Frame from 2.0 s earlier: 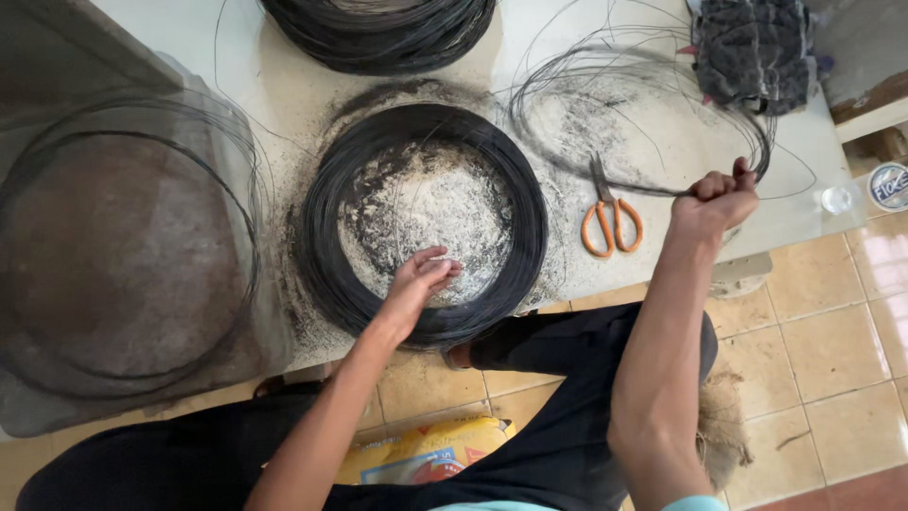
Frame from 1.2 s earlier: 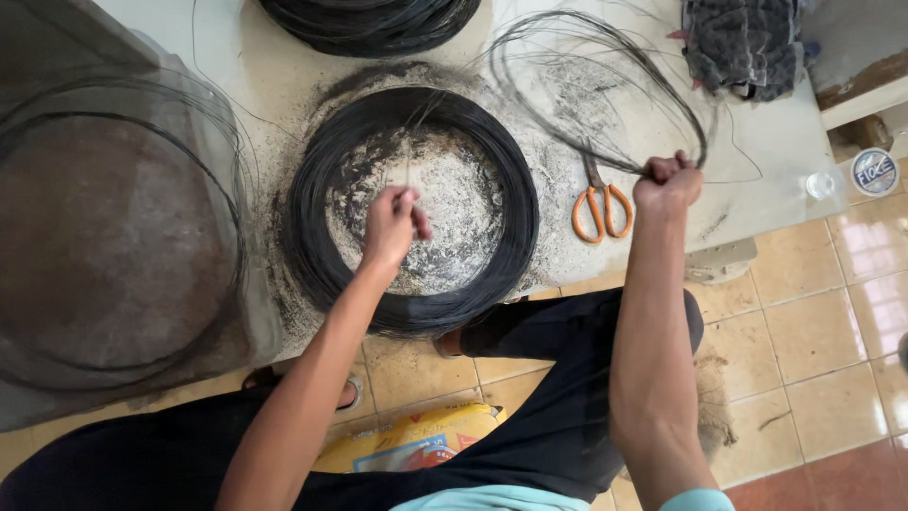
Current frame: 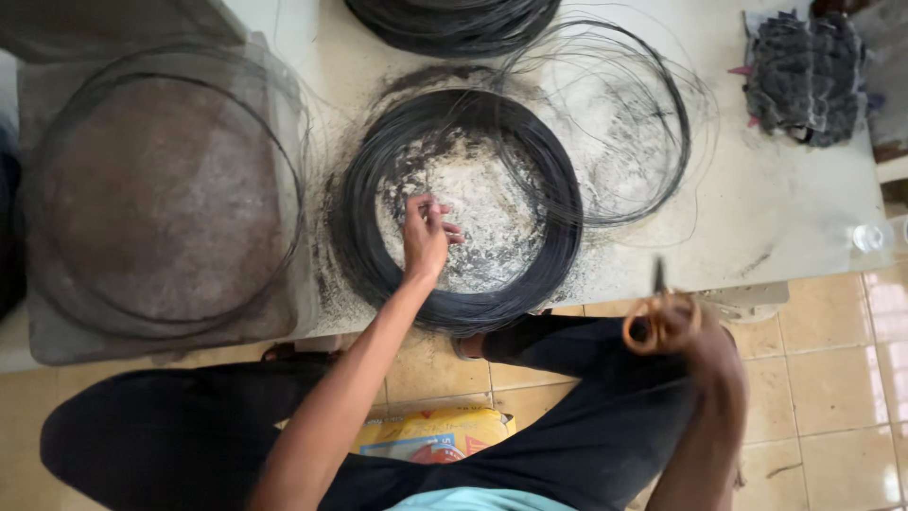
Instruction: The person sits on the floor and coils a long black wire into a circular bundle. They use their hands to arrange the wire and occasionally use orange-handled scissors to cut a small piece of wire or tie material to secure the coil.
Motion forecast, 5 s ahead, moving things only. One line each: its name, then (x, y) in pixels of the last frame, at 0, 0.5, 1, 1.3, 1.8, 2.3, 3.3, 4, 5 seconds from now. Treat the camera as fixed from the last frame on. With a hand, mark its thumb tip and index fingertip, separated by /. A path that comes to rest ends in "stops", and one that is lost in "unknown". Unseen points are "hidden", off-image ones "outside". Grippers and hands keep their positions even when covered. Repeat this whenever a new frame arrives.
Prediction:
thin loose coil of black wire: (590, 124) (590, 124) (590, 124) (590, 124) (590, 124) (590, 124) (625, 121) (654, 111) (630, 131)
orange-handled scissors: (661, 309) (508, 249) (498, 223) (477, 207) (684, 252) (674, 262) stops
left hand: (433, 206)/(431, 198) (441, 214)/(454, 218) (449, 223)/(461, 228) (456, 224)/(466, 229) (440, 228)/(432, 171) (467, 131)/(459, 144) (608, 141)/(543, 140) (624, 88)/(625, 106) (513, 109)/(522, 149)
right hand: (649, 337)/(661, 301) (505, 269)/(505, 262) (478, 235)/(489, 224) (473, 223)/(481, 226) (653, 252)/(661, 262) (699, 240)/(719, 236) (583, 192)/(591, 181) (619, 234)/(688, 179) (698, 251)/(681, 263)

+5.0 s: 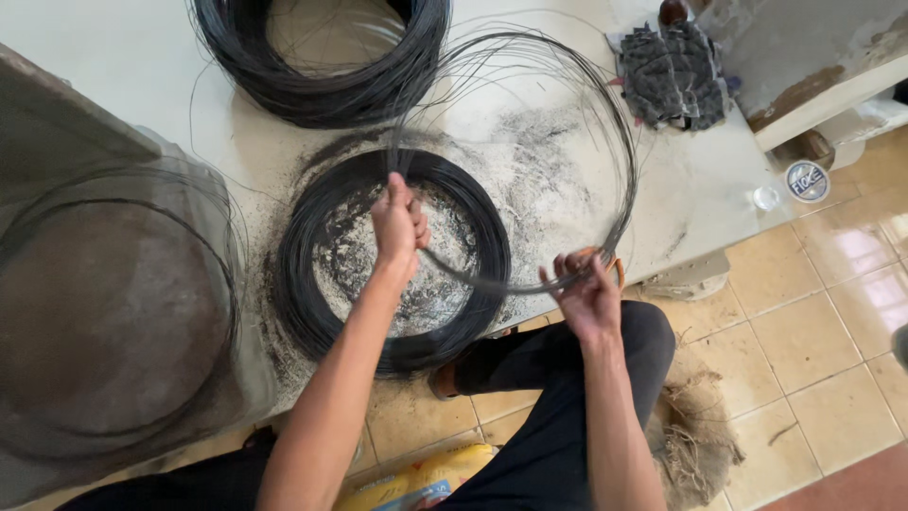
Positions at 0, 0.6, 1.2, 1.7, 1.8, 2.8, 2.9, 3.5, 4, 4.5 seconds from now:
thin loose coil of black wire: (512, 162) (501, 190) (494, 193) (503, 180) (503, 180) (492, 222) (488, 230) (292, 301) (118, 364) (103, 357)
left hand: (390, 171)/(409, 201) (423, 175)/(431, 211) (413, 201)/(422, 227) (397, 148)/(388, 121) (407, 157)/(392, 121) (393, 186)/(387, 161) (378, 200)/(374, 176) (71, 408)/(93, 435) outside (106, 481)/(121, 475)
right hand: (597, 253)/(586, 267) (518, 212)/(605, 164) (541, 79)/(543, 88) (556, 114)/(574, 121) (562, 113)/(591, 122) (567, 145)/(575, 167) (562, 146)/(569, 160) (249, 169)/(277, 165) outside (169, 489)/(130, 477)

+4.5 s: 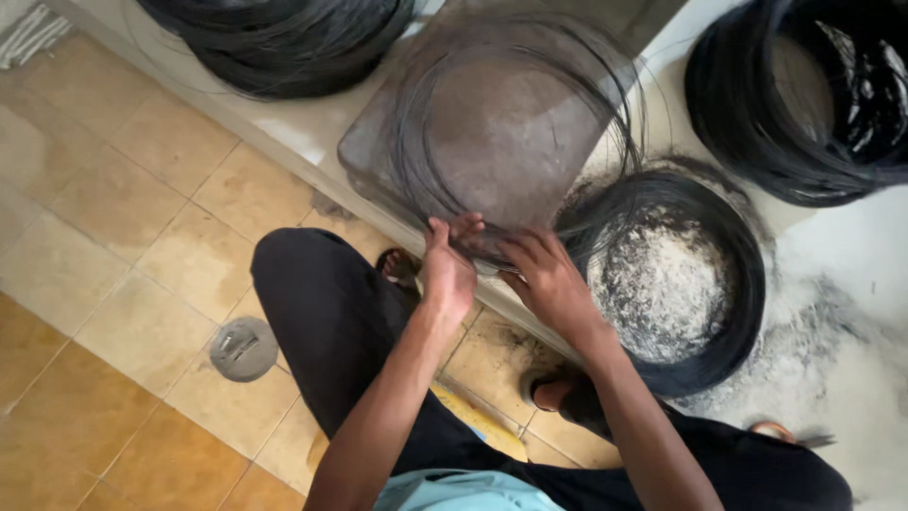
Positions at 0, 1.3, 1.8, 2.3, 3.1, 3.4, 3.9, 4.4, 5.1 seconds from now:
thin loose coil of black wire: (514, 145) (527, 162) (527, 156) (528, 158) (533, 157) (535, 157) (534, 158) (533, 164) (529, 165)
left hand: (435, 217)/(450, 225) (456, 277)/(455, 297) (457, 274)/(499, 247) (459, 276)/(485, 251) (469, 269)/(501, 247) (481, 279)/(503, 251) (488, 284)/(501, 268) (488, 288)/(504, 272) (509, 297)/(494, 290)
right hand: (497, 274)/(495, 243) (504, 284)/(502, 285) (506, 289)/(504, 290) (508, 309)/(516, 302) (515, 312)/(515, 301) (507, 310)/(500, 297) (508, 308)/(505, 300) (500, 315)/(502, 305) (511, 289)/(522, 264)

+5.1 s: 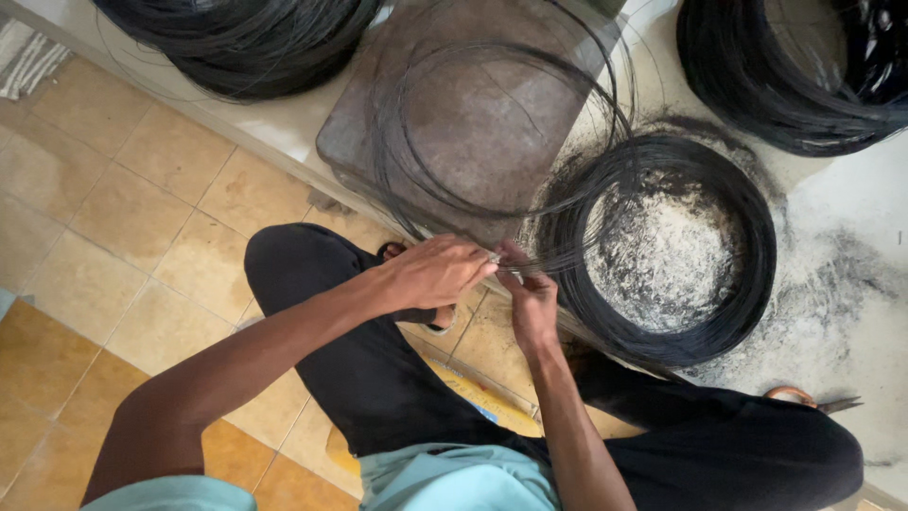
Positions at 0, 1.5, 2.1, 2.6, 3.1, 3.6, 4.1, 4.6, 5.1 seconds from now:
thin loose coil of black wire: (499, 142) (509, 125) (514, 128) (514, 128) (510, 126) (512, 127) (512, 137) stops
left hand: (489, 279)/(475, 272) (490, 266)/(494, 250) (501, 269)/(518, 250) (503, 278)/(511, 257) (492, 331)/(503, 259) (500, 270)/(512, 252) (502, 277)/(521, 261) (500, 280)/(514, 263) (497, 273)/(512, 259)
right hand: (495, 270)/(504, 245) (503, 299)/(496, 290) (520, 250)/(518, 254) (547, 231)/(520, 249) (526, 241)/(533, 239) (521, 284)/(519, 284) (528, 271)/(527, 273) (543, 281)/(542, 274) (547, 264)/(565, 277)

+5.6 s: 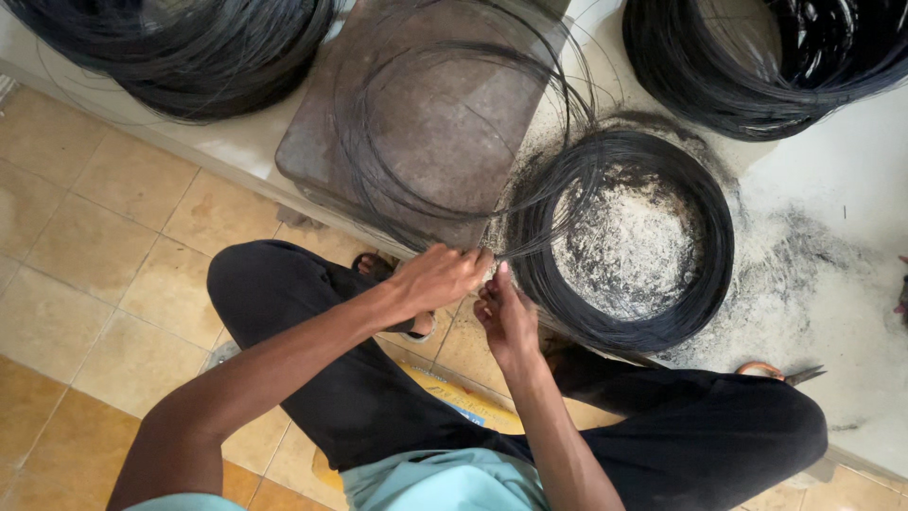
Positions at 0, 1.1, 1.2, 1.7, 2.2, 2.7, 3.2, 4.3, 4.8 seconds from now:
left hand: (472, 271)/(485, 255) (474, 277)/(484, 266) (470, 276)/(479, 266) (467, 268)/(479, 255) (459, 275)/(480, 259) (459, 278)/(479, 260) (460, 287)/(468, 273) (416, 266)/(413, 258) (405, 252)/(401, 252)
right hand: (501, 265)/(493, 281) (504, 241)/(498, 258) (504, 244)/(500, 258) (498, 262)/(495, 263) (490, 268)/(507, 270) (561, 236)/(513, 230) (550, 227)/(533, 223) (571, 200)/(571, 197) (586, 208)/(587, 200)

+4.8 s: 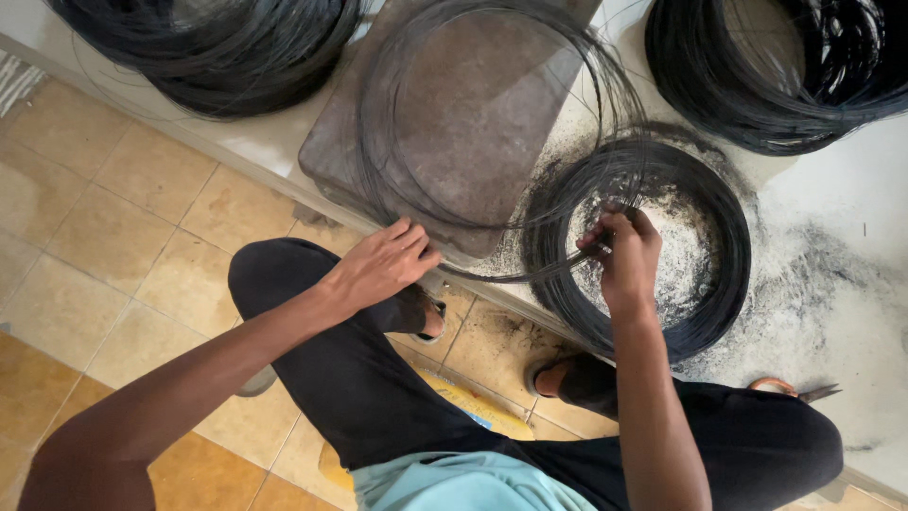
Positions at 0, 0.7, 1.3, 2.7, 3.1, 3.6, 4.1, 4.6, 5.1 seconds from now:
thin loose coil of black wire: (499, 141) (508, 126) (521, 91) (497, 145) (496, 150) (499, 124) (492, 144) (476, 154) (465, 162)
left hand: (423, 255)/(419, 255) (428, 259)/(427, 257) (393, 194)/(396, 191) (608, 236)/(597, 192) (582, 264)/(606, 218) (513, 269)/(559, 229) (512, 282)/(533, 247) (493, 282)/(523, 246) (474, 289)/(491, 264)
right hand: (605, 217)/(605, 209) (647, 176)/(643, 178) (614, 195)/(623, 175) (683, 164)/(612, 164) (624, 188)/(608, 165) (584, 237)/(574, 235) (586, 259)/(541, 247) (636, 240)/(581, 236) (533, 143)/(535, 151)

